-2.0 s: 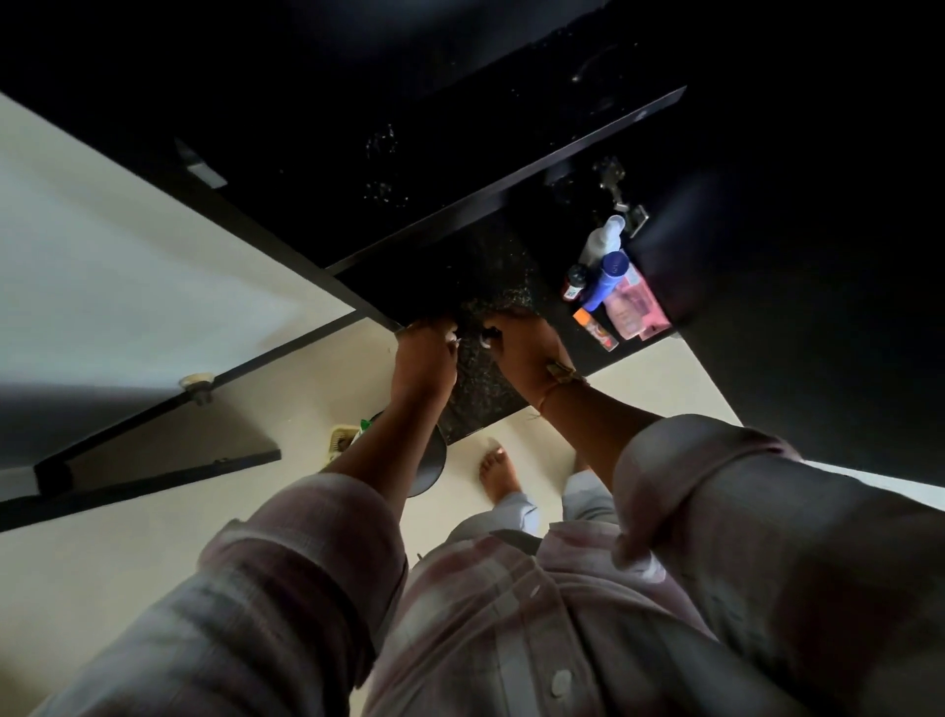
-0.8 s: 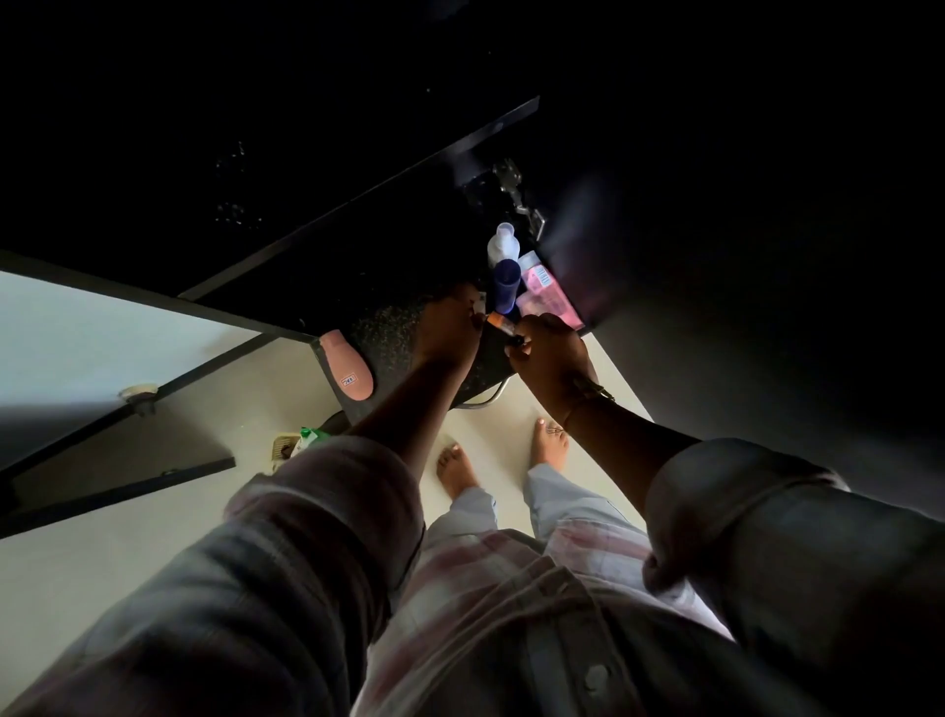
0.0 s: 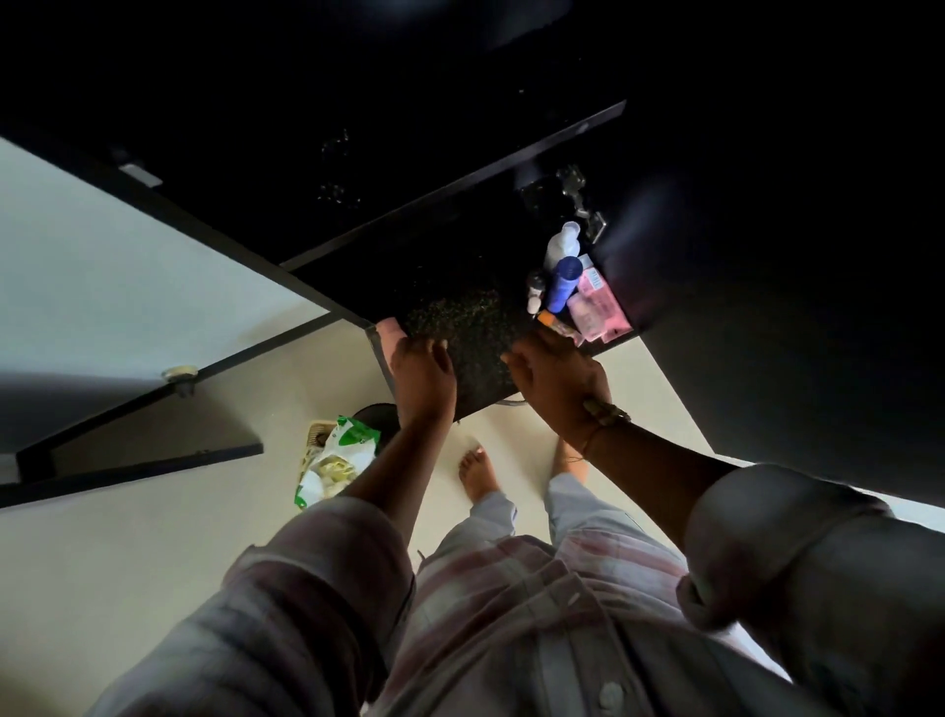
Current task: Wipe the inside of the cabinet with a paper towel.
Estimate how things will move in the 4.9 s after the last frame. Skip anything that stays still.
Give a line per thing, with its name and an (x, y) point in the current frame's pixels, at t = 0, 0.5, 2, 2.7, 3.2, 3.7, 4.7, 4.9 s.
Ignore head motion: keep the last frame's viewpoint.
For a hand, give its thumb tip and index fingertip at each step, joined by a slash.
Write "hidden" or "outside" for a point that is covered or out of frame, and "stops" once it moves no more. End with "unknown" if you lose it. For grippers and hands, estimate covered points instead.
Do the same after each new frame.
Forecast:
peach-pink lotion bottle: (391, 342) (402, 349) (497, 303) (514, 271) stops
left hand: (441, 340)/(439, 341) (411, 356)/(384, 357) (502, 314)/(482, 312) (513, 290)/(509, 285) (494, 302)/(495, 287) (487, 380)/(468, 354) (341, 513)/(330, 496) (346, 507)/(340, 486)
right hand: (513, 356)/(521, 355) (493, 387)/(486, 384) (574, 345)/(579, 335) (569, 347)/(572, 327) (565, 356)/(567, 326) (503, 365)/(504, 337) (334, 519)/(326, 485) (343, 510)/(335, 477)

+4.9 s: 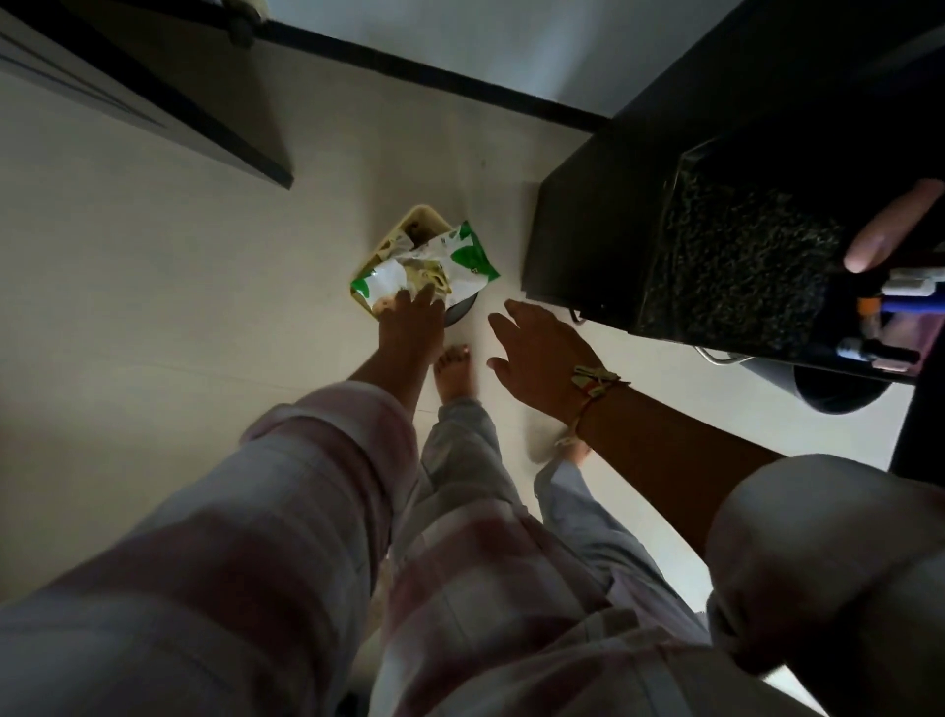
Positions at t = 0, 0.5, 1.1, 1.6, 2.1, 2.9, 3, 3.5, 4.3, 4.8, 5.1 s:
folded pale yellow paper towel: hidden (426, 274) (470, 297) (726, 371) (842, 274) (876, 225) (882, 224) (862, 267) (806, 335) (826, 299) (723, 318)
left hand: (434, 335)/(434, 306) (435, 318)/(433, 293) (464, 350)/(469, 308) (688, 423)/(722, 374) (757, 343)/(782, 273) (712, 322)/(737, 237) (711, 324)/(735, 239) (716, 320)/(740, 237) (716, 326)/(747, 243) (710, 325)/(741, 238) (706, 326)/(743, 252)
right hand: (491, 355)/(493, 308) (488, 346)/(493, 299) (512, 354)/(518, 286) (735, 387)/(734, 379) (817, 345)/(807, 318) (820, 264)/(856, 223) (834, 256)/(872, 218) (825, 304)/(809, 287) (762, 381)/(769, 351) (802, 348)/(802, 324) (723, 361)/(711, 334)

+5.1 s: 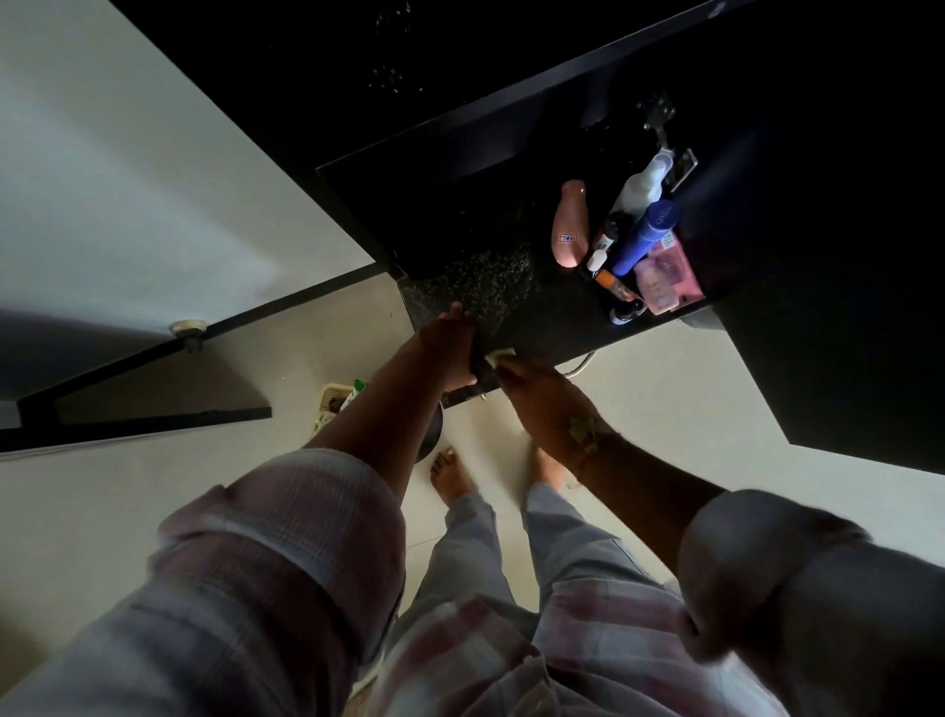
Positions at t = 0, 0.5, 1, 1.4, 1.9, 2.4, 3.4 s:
folded pale yellow paper towel: (499, 356) (491, 349) (527, 256) (503, 281) (476, 290) (441, 272) hidden
left hand: (476, 374)/(474, 308) (471, 375)/(475, 309) (472, 372)/(464, 299) (469, 375)/(466, 298) (470, 358)/(467, 303) (436, 373)/(421, 319) (448, 363)/(437, 310)
right hand: (519, 387)/(505, 370) (514, 378)/(498, 360) (527, 286)/(525, 267) (517, 310)/(505, 288) (492, 318)/(481, 299) (451, 291)/(441, 277) unknown

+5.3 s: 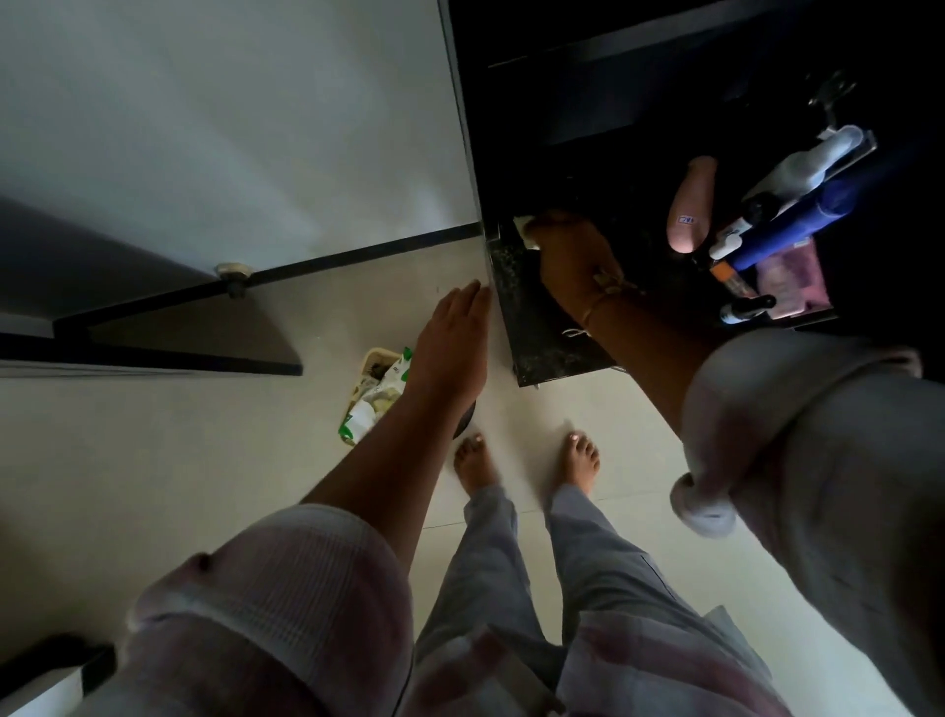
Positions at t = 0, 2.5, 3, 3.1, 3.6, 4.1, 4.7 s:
folded pale yellow paper towel: (526, 231) (601, 327) (568, 408) (585, 375) (520, 383) (405, 422) (376, 414)
left hand: (467, 335)/(477, 271) (485, 366)/(500, 316) (513, 382)/(533, 333) (511, 378)/(531, 331) (481, 388)/(493, 346) (359, 441)/(367, 434) (356, 461)/(348, 443)
right hand: (551, 237)/(535, 225) (596, 353)/(579, 339) (602, 419)/(577, 395) (615, 394)/(589, 371) (537, 408)/(519, 392) (408, 419)/(411, 415) (405, 407)/(399, 401)

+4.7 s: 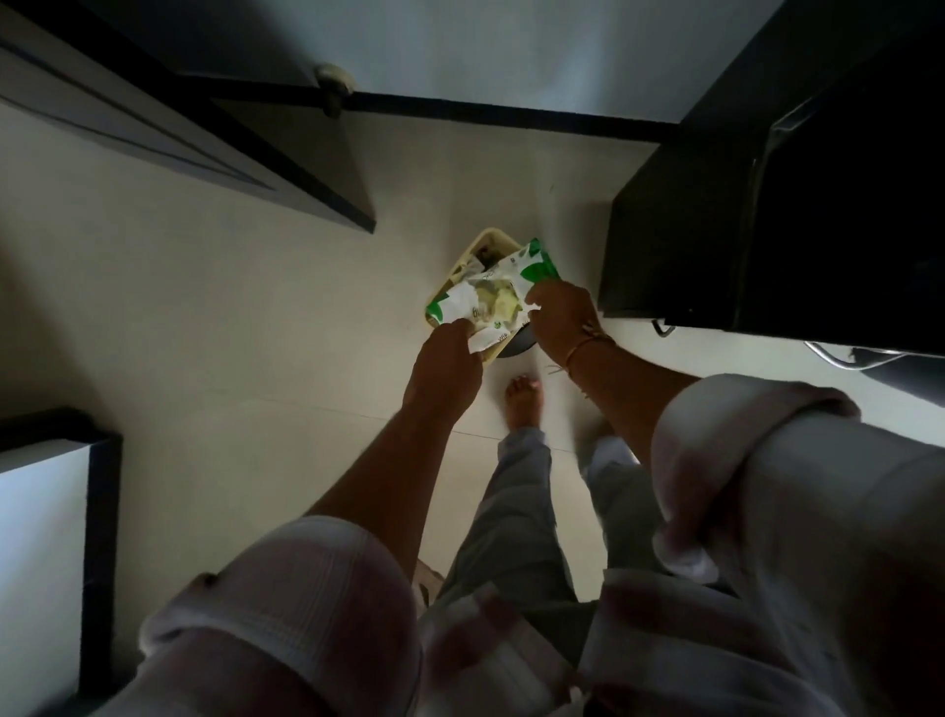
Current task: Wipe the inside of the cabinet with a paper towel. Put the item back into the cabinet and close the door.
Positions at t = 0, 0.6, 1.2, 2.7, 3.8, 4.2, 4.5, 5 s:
left hand: (478, 350)/(469, 327) (637, 281)/(648, 233) outside outside unknown
right hand: (541, 309)/(531, 299) (670, 296)/(672, 255) outside outside unknown

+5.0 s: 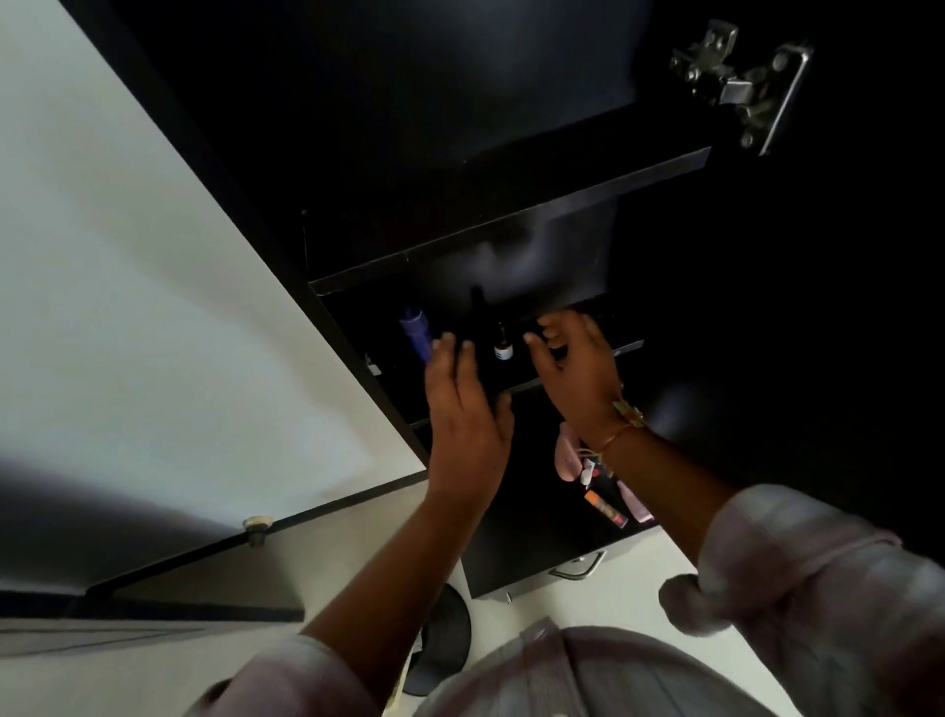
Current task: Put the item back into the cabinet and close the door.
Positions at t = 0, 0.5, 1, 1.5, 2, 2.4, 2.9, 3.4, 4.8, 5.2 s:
small tube with orange cap: (605, 509) (605, 509) (605, 509) (599, 511) (578, 496) (510, 356) (382, 124) (336, 138) (324, 138) (339, 128)
small pale pink cosmetic tube: (635, 503) (635, 503) (635, 503) (620, 499) (606, 492) (559, 352) (504, 100) (459, 132) (444, 160) (444, 157)
left hand: (498, 393)/(462, 341) (589, 508)/(580, 522) (604, 495)/(596, 524) (610, 510)/(600, 526) (591, 511)/(588, 518) (530, 376)/(517, 366) (395, 156)/(394, 142) (357, 154)/(350, 155) (366, 138)/(328, 118) (370, 136)/(324, 110)
right hand: (528, 337)/(539, 324) (639, 524)/(645, 534) (634, 499)/(632, 491) (617, 489)/(631, 499) (605, 483)/(626, 519) (546, 371)/(549, 357) (482, 76)/(509, 128) (443, 124)/(483, 146) (456, 178)/(455, 140) (450, 178)/(453, 128)

